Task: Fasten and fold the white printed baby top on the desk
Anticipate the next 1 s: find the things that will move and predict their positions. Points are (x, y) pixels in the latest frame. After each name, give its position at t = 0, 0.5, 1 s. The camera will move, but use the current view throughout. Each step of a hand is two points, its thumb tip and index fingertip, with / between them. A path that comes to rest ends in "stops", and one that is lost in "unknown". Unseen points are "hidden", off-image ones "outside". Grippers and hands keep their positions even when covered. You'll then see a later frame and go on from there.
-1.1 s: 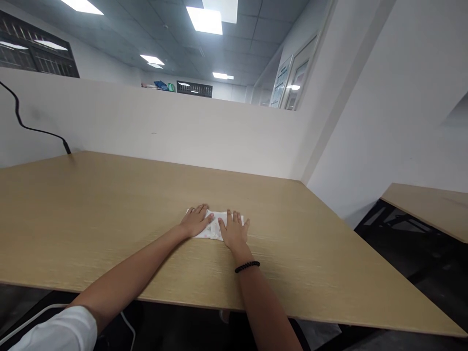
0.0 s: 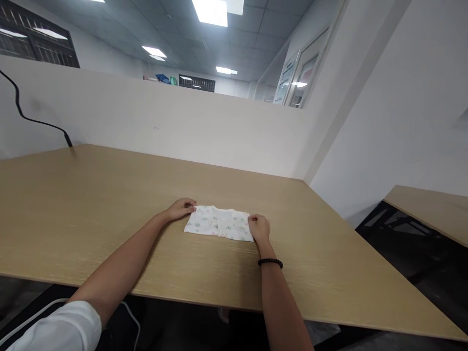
right hand: (252, 219)/(250, 220) (252, 223)/(254, 229) (248, 237)/(252, 234)

